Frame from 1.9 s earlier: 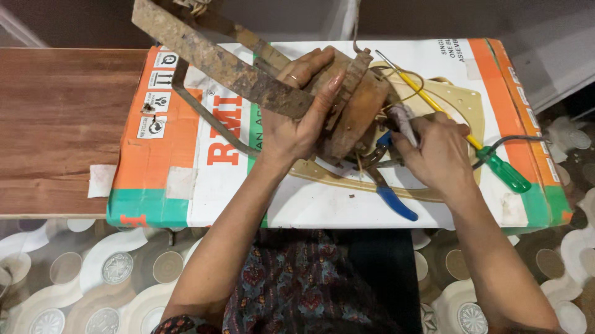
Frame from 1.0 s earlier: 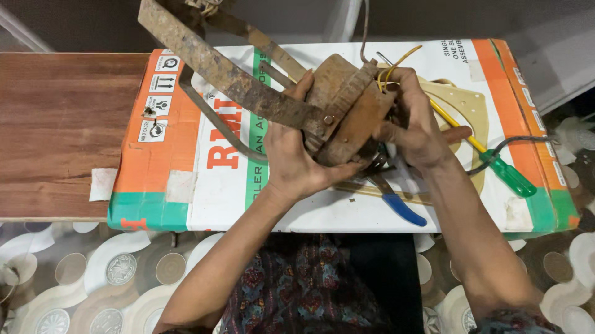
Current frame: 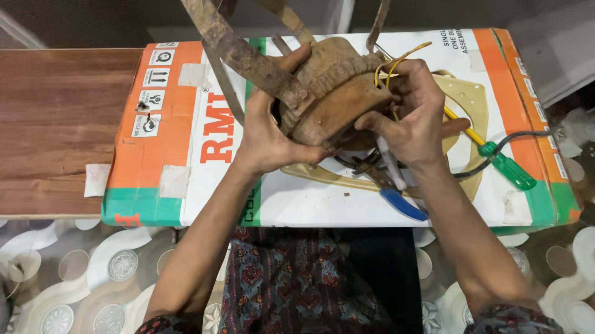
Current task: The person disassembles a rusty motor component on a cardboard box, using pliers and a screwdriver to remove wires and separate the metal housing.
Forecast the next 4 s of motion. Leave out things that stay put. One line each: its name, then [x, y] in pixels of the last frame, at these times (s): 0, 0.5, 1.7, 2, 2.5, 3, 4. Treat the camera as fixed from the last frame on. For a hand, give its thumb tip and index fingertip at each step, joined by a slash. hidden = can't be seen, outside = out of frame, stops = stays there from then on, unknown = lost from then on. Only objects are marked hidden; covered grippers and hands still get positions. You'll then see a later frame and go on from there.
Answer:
rusty motor with metal brackets: [330, 90] [327, 96] [324, 87] [325, 91] [327, 90] [327, 86] [316, 91]
white-handled pliers: [389, 158] [389, 158] [389, 158] [389, 158] [389, 158] [389, 158] [382, 142]
left hand: [327, 151]/[305, 56] [312, 157]/[306, 68] [321, 150]/[304, 57] [324, 93]/[308, 24] [332, 96]/[328, 47] [324, 87]/[321, 42] [315, 94]/[314, 50]
right hand: [355, 121]/[383, 75] [354, 135]/[387, 94] [360, 125]/[375, 72] [373, 68]/[392, 25] [364, 48]/[360, 53] [359, 46]/[360, 52] [384, 156]/[393, 121]

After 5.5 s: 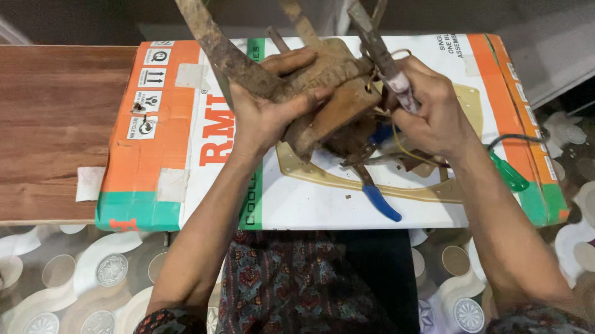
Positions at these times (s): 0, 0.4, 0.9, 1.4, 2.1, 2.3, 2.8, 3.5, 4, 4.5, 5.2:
rusty motor with metal brackets: [325, 88] [319, 79] [317, 81] [317, 80] [319, 77] [316, 75] [318, 74] [319, 74] [318, 74] [314, 76] [319, 78]
white-handled pliers: [392, 74] [371, 43] [404, 128] [415, 144] [397, 166] [387, 164] [406, 160] [405, 166] [406, 163] [399, 154] [412, 163]
left hand: [320, 98]/[305, 58] [323, 75]/[300, 48] [323, 78]/[302, 52] [324, 80]/[302, 53] [327, 80]/[303, 50] [327, 79]/[302, 51] [332, 83]/[306, 51] [331, 78]/[304, 48] [330, 80]/[304, 52] [325, 76]/[302, 52] [329, 80]/[306, 53]
right hand: [402, 111]/[397, 102] [390, 76]/[375, 61] [418, 158]/[408, 135] [438, 177]/[423, 148] [424, 198]/[409, 172] [413, 199]/[404, 176] [424, 197]/[407, 170] [411, 201]/[412, 179] [433, 195]/[406, 150] [420, 178]/[410, 127] [434, 198]/[421, 167]

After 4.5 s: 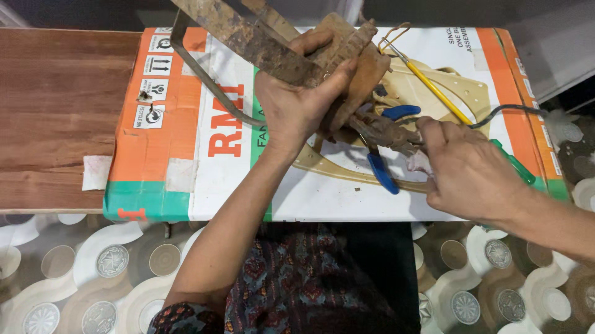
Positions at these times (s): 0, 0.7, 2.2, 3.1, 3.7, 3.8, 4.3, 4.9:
rusty motor with metal brackets: [337, 65] [342, 67] [349, 62] [339, 68] stops
white-handled pliers: [416, 150] [429, 161] [423, 173] [431, 149] [425, 97] [427, 92] [445, 103] [445, 103]
reddish-brown sandpaper strip: [444, 156] [444, 156] [444, 156] [444, 156] [444, 156] [444, 156] [427, 156] [374, 159]
right hand: [436, 175]/[428, 123] [448, 197]/[435, 165] [442, 220]/[439, 203] [457, 178]/[471, 124] [418, 132]/[461, 91] [421, 129]/[458, 85] [431, 174]/[419, 148] [357, 118]/[367, 119]

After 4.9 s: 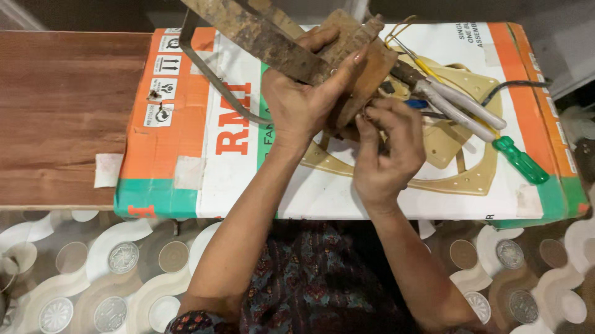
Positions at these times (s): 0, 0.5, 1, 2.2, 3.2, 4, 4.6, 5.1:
reddish-brown sandpaper strip: [379, 137] [369, 117] hidden hidden [365, 129] [369, 129] hidden hidden
right hand: [361, 115]/[371, 116] [369, 109]/[371, 108] [361, 128]/[362, 123] [347, 143]/[345, 138] [374, 102]/[376, 103] [376, 107]/[374, 107] [362, 111]/[361, 111] [345, 137]/[357, 119]

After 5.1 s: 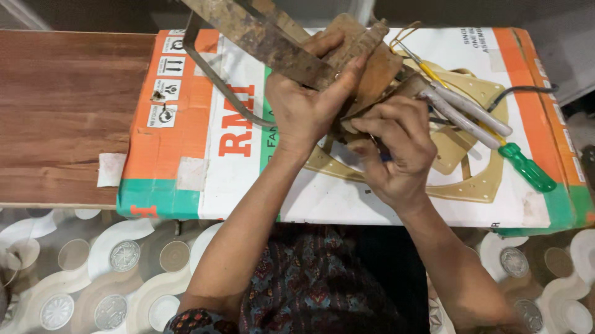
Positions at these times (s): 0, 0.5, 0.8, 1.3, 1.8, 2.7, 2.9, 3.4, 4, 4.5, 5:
reddish-brown sandpaper strip: hidden hidden hidden hidden hidden [343, 145] [346, 145] [339, 150] [340, 150] [350, 146] [359, 128]
right hand: [347, 140]/[358, 123] [347, 125]/[373, 110] [353, 119]/[371, 114] [363, 112]/[363, 133] [361, 115]/[366, 129] [368, 106]/[357, 134] [354, 113]/[369, 128] [364, 109]/[360, 141] [364, 110]/[361, 136] [356, 117]/[362, 129] [354, 122]/[379, 127]

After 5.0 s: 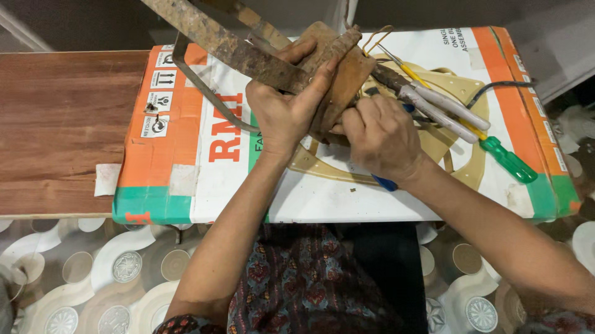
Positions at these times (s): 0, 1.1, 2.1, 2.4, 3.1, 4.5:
reddish-brown sandpaper strip: [338, 130] hidden hidden hidden [357, 130] hidden
left hand: [328, 66]/[309, 46] [327, 68]/[306, 47] [327, 68]/[307, 48] [326, 66]/[307, 44] [332, 69]/[311, 46] [309, 53]/[310, 43]
right hand: [334, 125]/[357, 128] [335, 123]/[349, 112] [341, 121]/[346, 118] [340, 111]/[341, 127] [370, 107]/[374, 124] [354, 71]/[357, 76]

